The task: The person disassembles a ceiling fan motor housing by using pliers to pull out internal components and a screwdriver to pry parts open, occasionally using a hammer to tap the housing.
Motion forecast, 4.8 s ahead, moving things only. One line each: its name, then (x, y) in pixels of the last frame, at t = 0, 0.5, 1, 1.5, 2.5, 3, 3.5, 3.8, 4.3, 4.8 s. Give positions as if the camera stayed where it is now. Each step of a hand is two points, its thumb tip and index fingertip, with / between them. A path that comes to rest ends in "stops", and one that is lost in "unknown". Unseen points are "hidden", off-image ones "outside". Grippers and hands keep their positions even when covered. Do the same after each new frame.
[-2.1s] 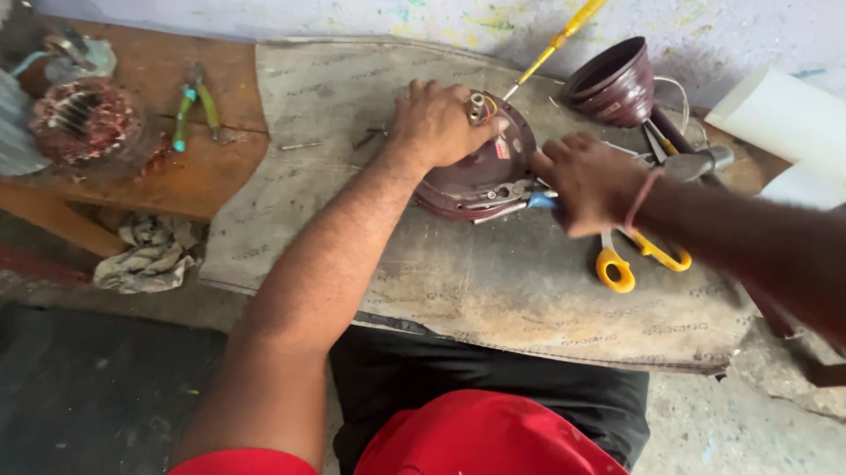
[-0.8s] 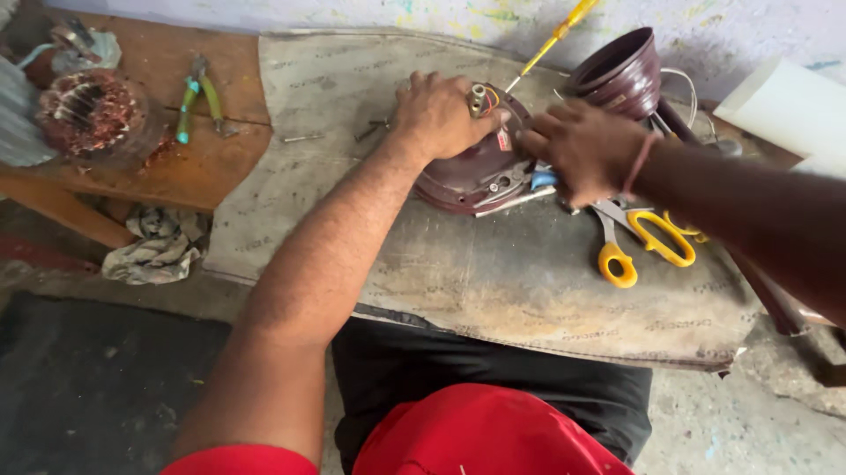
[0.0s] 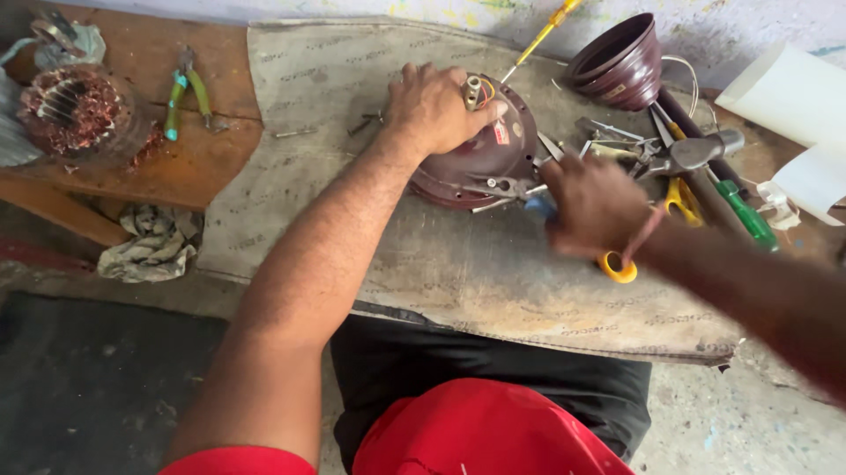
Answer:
blue-handled long-nose pliers: (518, 191) (523, 182) (527, 171) (519, 166) (523, 166) (518, 195) (524, 187) (518, 194) (517, 194) (524, 174)
left hand: (499, 113)/(460, 83) (495, 115)/(454, 77) (492, 198)/(484, 171) (468, 140)/(446, 103) (501, 113)/(452, 76) (502, 116)/(454, 84) stops
right hand: (550, 212)/(549, 172) (546, 201)/(552, 170) (548, 188)/(544, 156) (553, 176)/(540, 130) (550, 164)/(532, 128) (544, 243)/(555, 202) (551, 193)/(543, 170) (550, 220)/(552, 184) (544, 237)/(545, 202) (550, 178)/(526, 144)

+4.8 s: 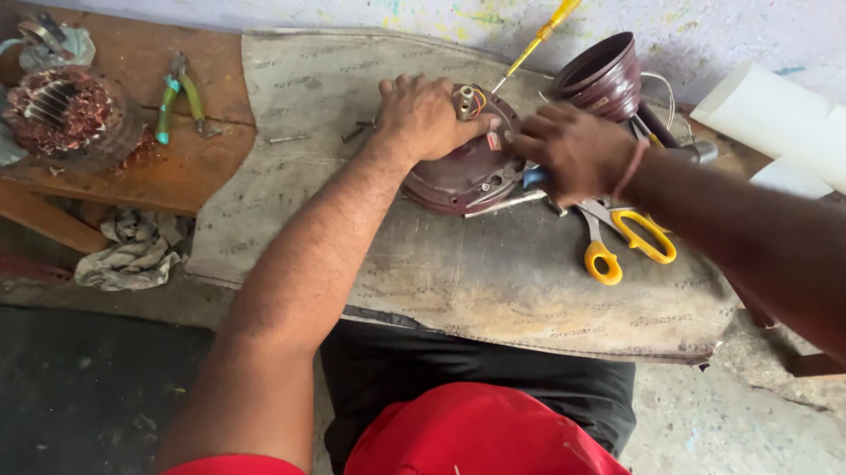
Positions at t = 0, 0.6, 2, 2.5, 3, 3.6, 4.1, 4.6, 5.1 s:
blue-handled long-nose pliers: (513, 177) (517, 168) (516, 174) (510, 170) (510, 167) (511, 198) (513, 177) (516, 183) (505, 206)
left hand: (496, 124)/(444, 89) (498, 124)/(446, 92) (498, 127)/(448, 96) (489, 200)/(471, 171) (459, 126)/(438, 80) (494, 114)/(453, 77) (495, 115)/(451, 86) stops
right hand: (538, 181)/(515, 148) (543, 178)/(523, 145) (547, 180)/(525, 136) (534, 184)/(520, 152) (539, 175)/(522, 131) (533, 236)/(541, 200) (541, 183)/(526, 150) (544, 194)/(535, 159) (519, 245)/(530, 208)

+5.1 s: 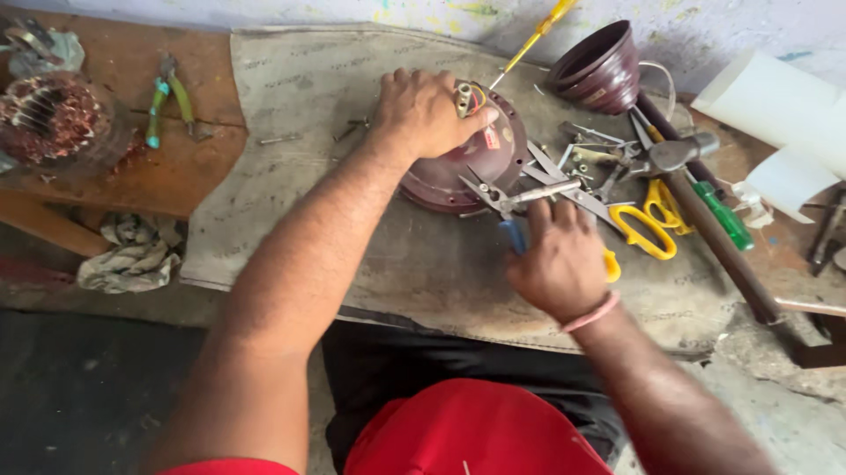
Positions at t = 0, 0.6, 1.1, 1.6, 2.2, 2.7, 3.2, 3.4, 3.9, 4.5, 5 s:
blue-handled long-nose pliers: (502, 207) (508, 199) (509, 179) (509, 182) (516, 196) (516, 193) (656, 178) (636, 192) (642, 196) (642, 199) (651, 198)
left hand: (492, 117)/(447, 90) (493, 117)/(445, 89) (492, 118)/(446, 89) (489, 117)/(447, 95) (492, 116)/(454, 93) (492, 116)/(449, 90) (479, 134)/(425, 115) (430, 128)/(403, 130) (426, 171)/(411, 165) (432, 170)/(406, 174) (431, 178)/(415, 171)
right hand: (517, 246)/(528, 209) (533, 233)/(535, 201) (541, 183)/(526, 153) (536, 196)/(529, 160) (526, 223)/(538, 197) (541, 222)/(539, 189) (651, 186)/(665, 171) (638, 203)/(649, 191) (640, 207)/(649, 197) (637, 208)/(648, 198) (643, 207)/(653, 192)

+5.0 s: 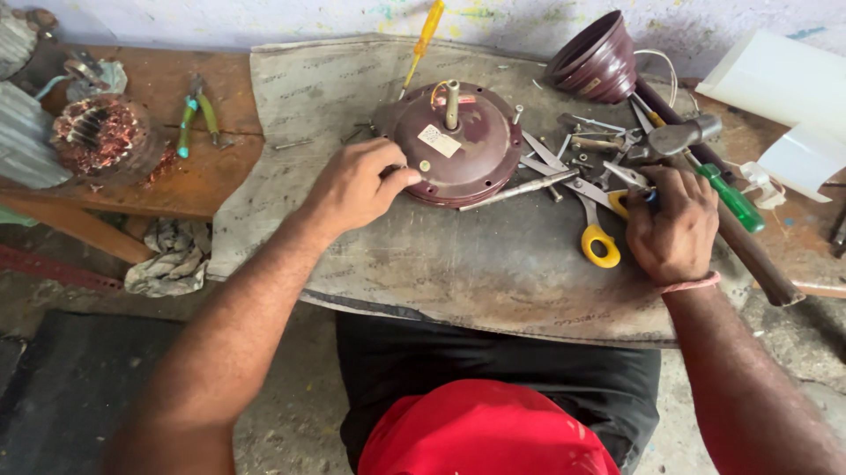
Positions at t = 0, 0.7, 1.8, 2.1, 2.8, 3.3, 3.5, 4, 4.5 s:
blue-handled long-nose pliers: (641, 183) (626, 192) (621, 197) (626, 201) (638, 189) (656, 189) (537, 264) (579, 120) (534, 120)
yellow screwdriver: (422, 47) (422, 47) (422, 47) (414, 39) (334, 46) (330, 20) stops
left hand: (416, 174)/(402, 169) (458, 134)/(413, 72) (387, 58)/(384, 61) (412, 70)/(411, 82) (377, 74)/(380, 79) (432, 109)/(415, 43) (466, 130)/(446, 64) (463, 119)/(461, 84) (462, 127)/(463, 96)
right hand: (635, 193)/(643, 178) (624, 200)/(638, 178) (614, 206)/(630, 189) (620, 204)/(635, 193) (632, 191)/(645, 186) (613, 234)/(622, 197) (544, 303)/(548, 272) (601, 152)/(598, 120) (569, 149)/(555, 116)

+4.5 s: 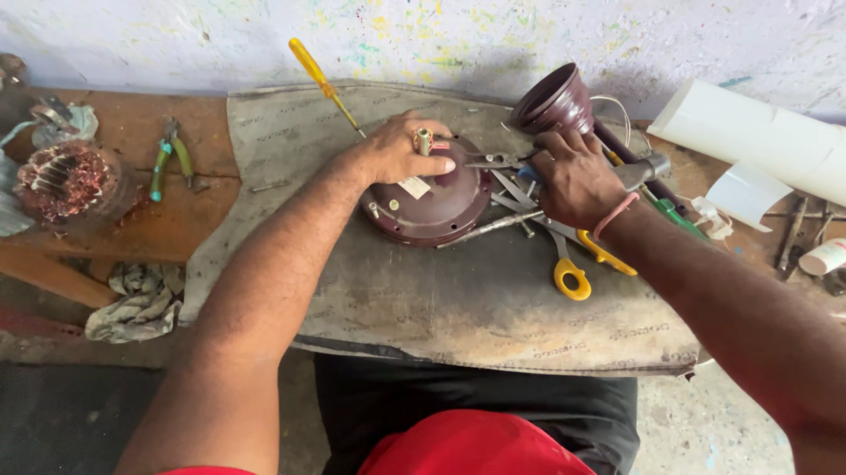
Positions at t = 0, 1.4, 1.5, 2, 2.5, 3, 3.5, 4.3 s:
maroon fan motor housing: (427, 185) (430, 200) (430, 199) (428, 200) (433, 198) stops
blue-handled long-nose pliers: (514, 162) (517, 177) (517, 174) (519, 186) (520, 188) (520, 171) (518, 185) (520, 174)
right hand: (547, 189)/(533, 159) (540, 182)/(530, 153) (538, 178)/(525, 151) (546, 209)/(541, 167) (547, 217)/(547, 176) (550, 175)/(528, 153) (550, 210)/(539, 169) (548, 171)/(532, 150)

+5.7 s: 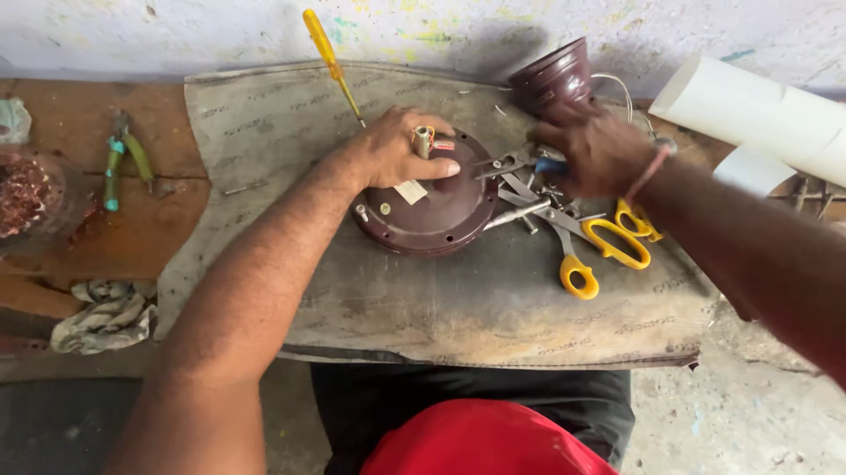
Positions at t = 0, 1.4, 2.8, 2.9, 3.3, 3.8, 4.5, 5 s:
maroon fan motor housing: (426, 190) (427, 191) (413, 176) (408, 176) (413, 172) (435, 151) (445, 153) (450, 153)
blue-handled long-nose pliers: (524, 162) (519, 160) (593, 156) (647, 142) (693, 213) (702, 222) (571, 209) (512, 187)
left hand: (452, 173)/(447, 135) (453, 172)/(448, 135) (432, 153)/(433, 122) (425, 151)/(428, 122) (421, 139)/(431, 115) (451, 114)/(412, 103) (471, 134)/(434, 83) (476, 133)/(434, 87)
right hand: (533, 178)/(526, 143) (543, 169)/(527, 140) (582, 157)/(617, 116) (625, 158)/(628, 156) (654, 221)/(638, 209) (663, 225)/(647, 210) (576, 246)/(598, 234) (554, 191)/(529, 170)

